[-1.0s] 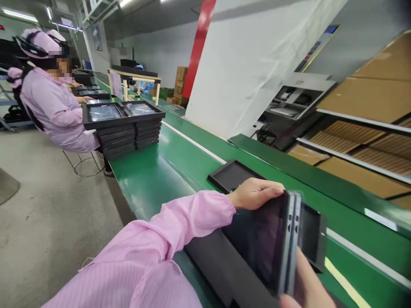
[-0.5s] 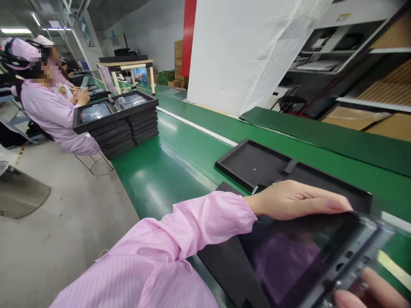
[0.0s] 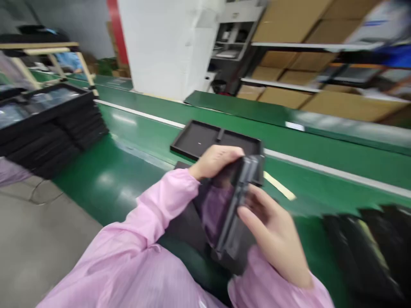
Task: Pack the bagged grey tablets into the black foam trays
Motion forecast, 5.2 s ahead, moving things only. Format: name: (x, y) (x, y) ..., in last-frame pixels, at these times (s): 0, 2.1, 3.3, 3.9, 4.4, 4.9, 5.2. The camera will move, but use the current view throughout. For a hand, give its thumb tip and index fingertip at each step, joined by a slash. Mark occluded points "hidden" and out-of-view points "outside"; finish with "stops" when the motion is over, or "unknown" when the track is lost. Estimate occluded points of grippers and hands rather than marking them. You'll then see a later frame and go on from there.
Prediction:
pair of bagged grey tablets: (228, 205) (236, 184) (232, 203) (232, 205) (205, 172) stops
left hand: (244, 151)/(239, 165) (235, 135)/(232, 153) (238, 154)/(234, 172) (216, 146)/(222, 156) (197, 115)/(202, 134) (205, 122)/(208, 141) (204, 123)/(210, 140)
right hand: (235, 201)/(233, 186) (251, 182)/(246, 189) (240, 205)/(241, 189) (220, 214)/(231, 181) (200, 221)/(202, 182) (209, 216)/(202, 182) (213, 218)/(203, 182)

